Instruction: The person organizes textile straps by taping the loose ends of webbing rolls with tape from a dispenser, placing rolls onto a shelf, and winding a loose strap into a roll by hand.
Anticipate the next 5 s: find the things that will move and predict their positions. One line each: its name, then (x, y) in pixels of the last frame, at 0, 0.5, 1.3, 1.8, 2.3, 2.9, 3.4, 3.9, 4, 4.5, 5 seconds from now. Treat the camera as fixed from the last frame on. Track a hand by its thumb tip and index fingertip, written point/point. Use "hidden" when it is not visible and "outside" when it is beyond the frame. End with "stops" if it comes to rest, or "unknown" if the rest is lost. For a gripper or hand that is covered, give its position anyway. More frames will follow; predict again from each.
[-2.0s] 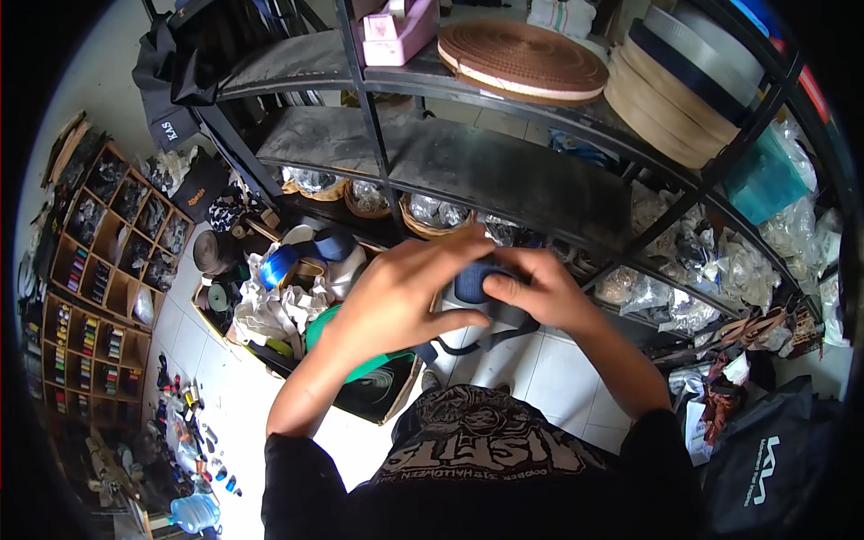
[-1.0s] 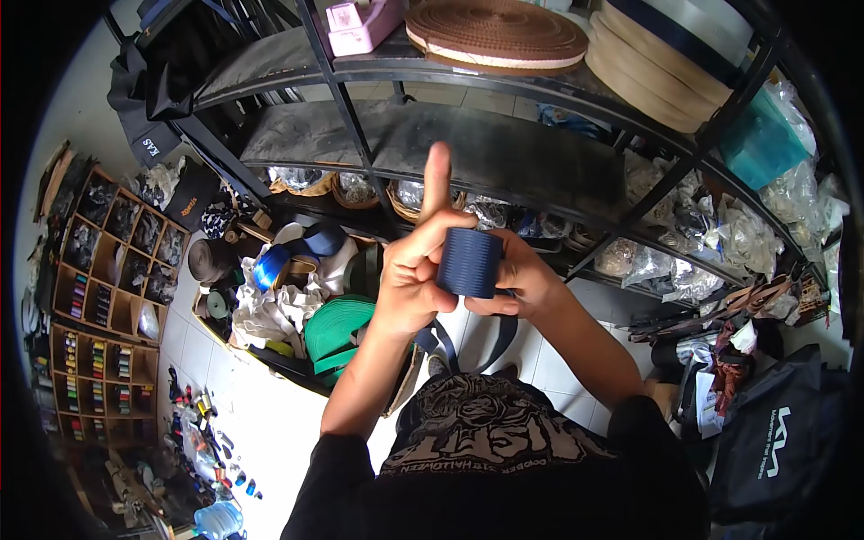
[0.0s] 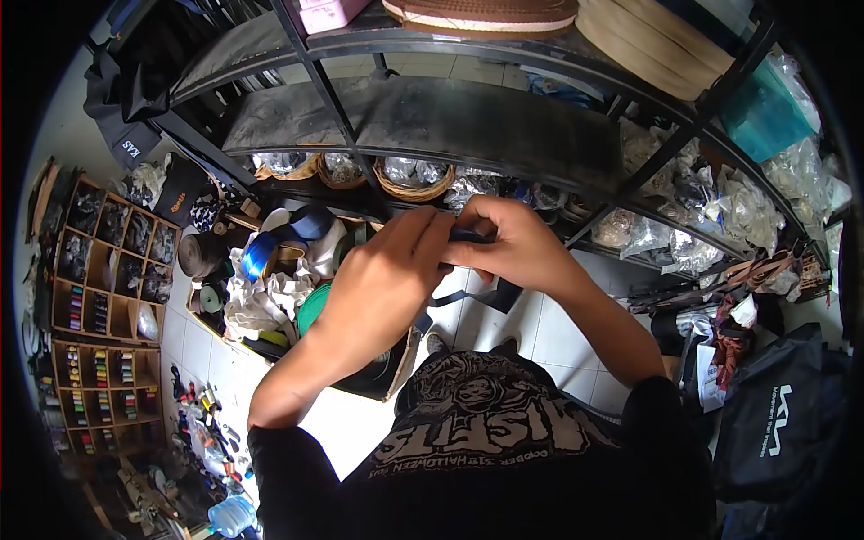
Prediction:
navy blue webbing roll: (462, 240) (472, 284) (458, 266) (458, 274) (454, 290) (448, 291) (446, 274) (439, 286) (453, 276) (440, 300) (441, 298)
left hand: (437, 275)/(445, 224) (461, 325)/(468, 251) (458, 304)/(459, 239) (463, 323)/(468, 233) (455, 340)/(453, 258) (455, 333)/(456, 262) (444, 319)/(445, 253) (456, 331)/(455, 250) (450, 321)/(454, 255) (444, 351)/(447, 268) (452, 340)/(451, 275)
right hand: (441, 257)/(459, 248) (487, 290)/(449, 252) (454, 283)/(446, 238) (470, 285)/(440, 242) (471, 315)/(436, 250) (454, 319)/(426, 259) (437, 305)/(439, 254) (449, 304)/(433, 258) (440, 307)/(440, 262) (458, 328)/(421, 262) (448, 332)/(425, 265)

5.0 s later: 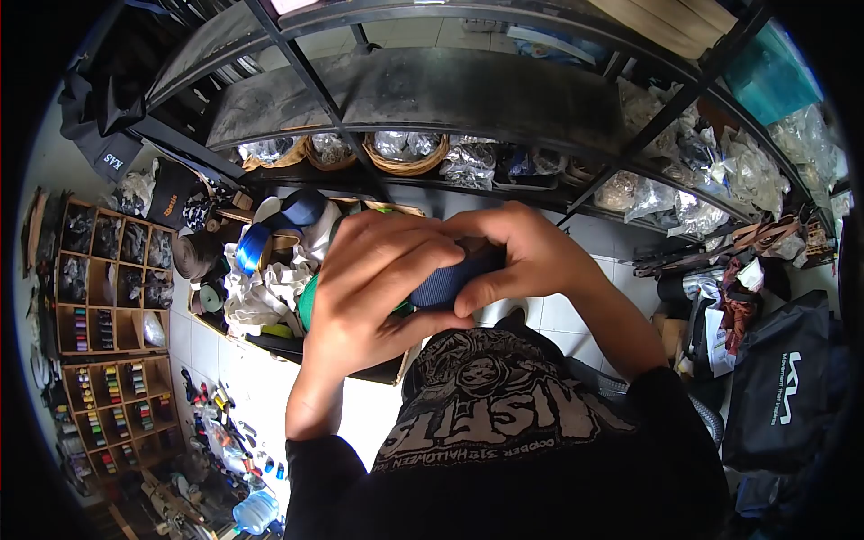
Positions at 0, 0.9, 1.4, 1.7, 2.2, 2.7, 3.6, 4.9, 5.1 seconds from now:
navy blue webbing roll: (445, 279) (434, 296) (442, 295) (445, 275) (441, 273) (453, 252) (433, 268) (443, 297) (436, 281)
left hand: (461, 324)/(455, 253) (447, 352)/(445, 267) (460, 334)/(457, 266) (445, 328)/(458, 254) (442, 310)/(436, 246) (439, 284)/(445, 231) (451, 309)/(440, 232) (462, 357)/(462, 259) (456, 339)/(455, 238)
right hand: (457, 317)/(425, 242) (458, 317)/(415, 256) (459, 323)/(419, 266) (437, 305)/(424, 251) (456, 300)/(427, 237) (433, 281)/(436, 223) (442, 285)/(424, 229) (470, 320)/(425, 264) (462, 299)/(423, 246)

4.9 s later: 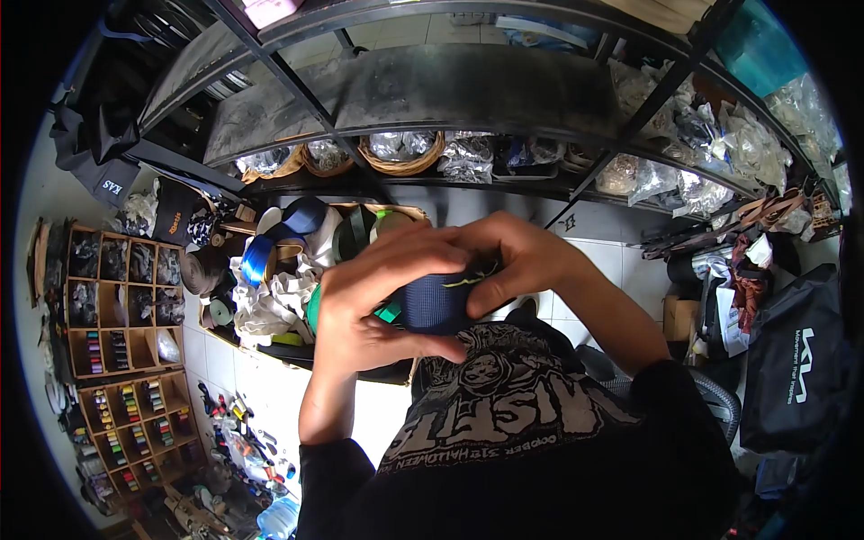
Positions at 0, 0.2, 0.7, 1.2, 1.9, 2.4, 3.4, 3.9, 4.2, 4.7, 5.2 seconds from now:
navy blue webbing roll: (437, 300) (429, 284) (439, 295) (421, 291) (417, 298) (417, 287) (416, 298) (427, 314) (427, 317) (434, 282) (446, 284)
left hand: (461, 359)/(451, 261) (454, 341)/(444, 240) (439, 355)/(432, 256) (413, 359)/(404, 248) (430, 365)/(421, 267) (445, 335)/(432, 253) (457, 350)/(432, 257) (465, 363)/(441, 287) (438, 402)/(433, 289) (445, 319)/(441, 258) (447, 321)/(441, 260)
right hand: (467, 321)/(420, 266) (456, 301)/(416, 249) (472, 329)/(401, 252) (461, 319)/(408, 251) (438, 337)/(412, 256) (434, 307)/(425, 259) (426, 318)/(411, 263) (450, 352)/(419, 280) (452, 360)/(416, 282) (435, 305)/(445, 253) (455, 302)/(429, 247)

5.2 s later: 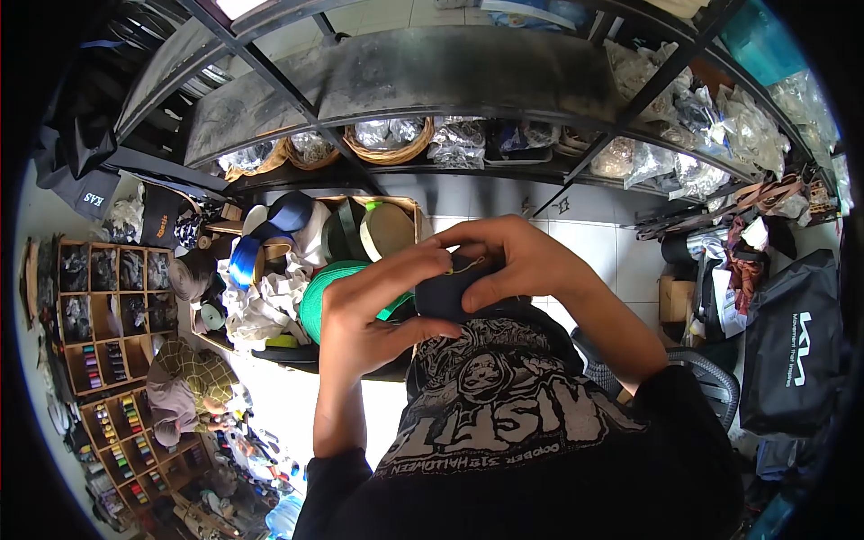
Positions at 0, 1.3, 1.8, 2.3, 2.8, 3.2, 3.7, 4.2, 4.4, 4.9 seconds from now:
navy blue webbing roll: (448, 289) (529, 243) (554, 247) (529, 248) (520, 259) (524, 254) (530, 259) (551, 237) (537, 257) (535, 247)
left hand: (451, 327)/(443, 264) (523, 282)/(520, 214) (558, 303)/(538, 207) (549, 293)/(541, 209) (537, 304)/(549, 224) (540, 293)/(537, 220) (534, 314)/(536, 231) (541, 263)/(545, 216) (558, 297)/(542, 231) (531, 280)/(533, 215)
right hand: (460, 309)/(428, 247) (530, 276)/(512, 171) (570, 279)/(503, 163) (536, 284)/(504, 154) (519, 293)/(495, 158) (528, 293)/(511, 151) (534, 312)/(518, 148) (515, 291)/(551, 122) (548, 316)/(551, 127) (569, 288)/(593, 112)

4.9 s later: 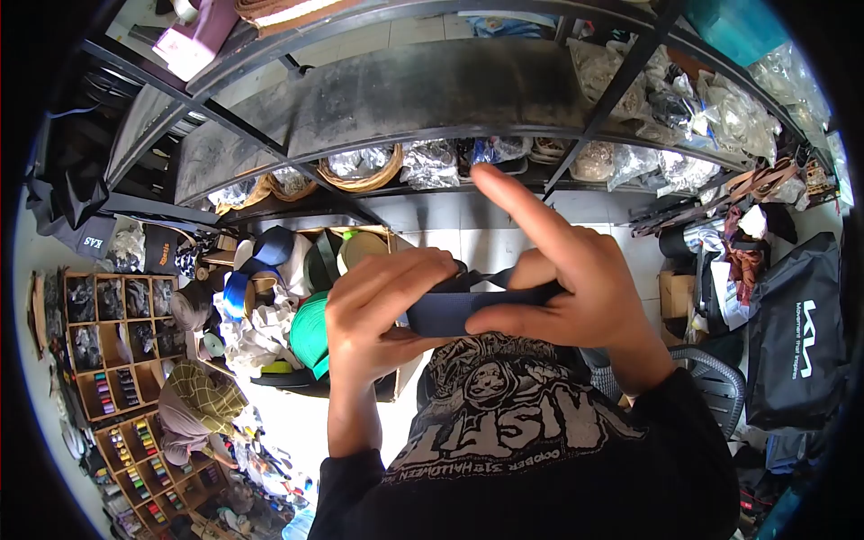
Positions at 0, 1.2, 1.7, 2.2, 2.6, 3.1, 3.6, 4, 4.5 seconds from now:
navy blue webbing roll: (441, 304) (462, 265) (446, 282) (462, 269) (469, 283) (480, 278) (443, 303) (447, 288) (433, 297)
left hand: (459, 325)/(446, 267) (474, 301)/(457, 239) (459, 318)/(430, 250) (477, 310)/(449, 233) (478, 313)/(468, 257) (480, 322)/(474, 261) (457, 345)/(441, 268) (459, 353)/(441, 240) (454, 329)/(439, 264)
right hand: (476, 344)/(484, 157) (454, 286)/(480, 148) (482, 310)/(463, 176) (478, 285)/(453, 255) (459, 306)/(462, 268) (463, 303)/(472, 277) (487, 323)/(514, 291) (466, 308)/(431, 244) (454, 334)/(452, 258)

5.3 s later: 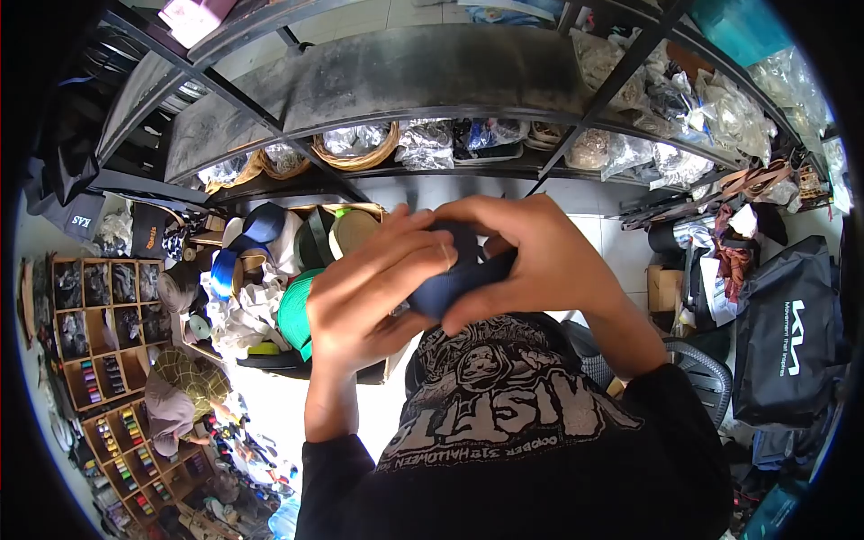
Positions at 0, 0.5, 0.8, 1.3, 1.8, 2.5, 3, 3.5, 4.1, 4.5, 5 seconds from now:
navy blue webbing roll: (445, 275) (431, 277) (432, 275) (434, 275) (446, 293) (433, 291) (445, 268) (424, 286) (447, 293) (456, 288) (456, 285)
left hand: (456, 310)/(444, 252) (441, 311)/(418, 239) (451, 329)/(361, 231) (448, 315)/(434, 248) (458, 341)/(455, 263) (449, 324)/(435, 265) (452, 293)/(451, 239) (435, 301)/(434, 253) (485, 331)/(467, 248) (484, 315)/(485, 250) (476, 302)/(475, 247)
right hand: (450, 335)/(439, 228) (453, 324)/(437, 227) (458, 320)/(438, 225) (469, 307)/(458, 229) (471, 338)/(428, 183) (466, 338)/(435, 169) (433, 302)/(436, 163) (459, 312)/(441, 171) (484, 322)/(421, 190) (461, 303)/(436, 184) (452, 303)/(436, 190)

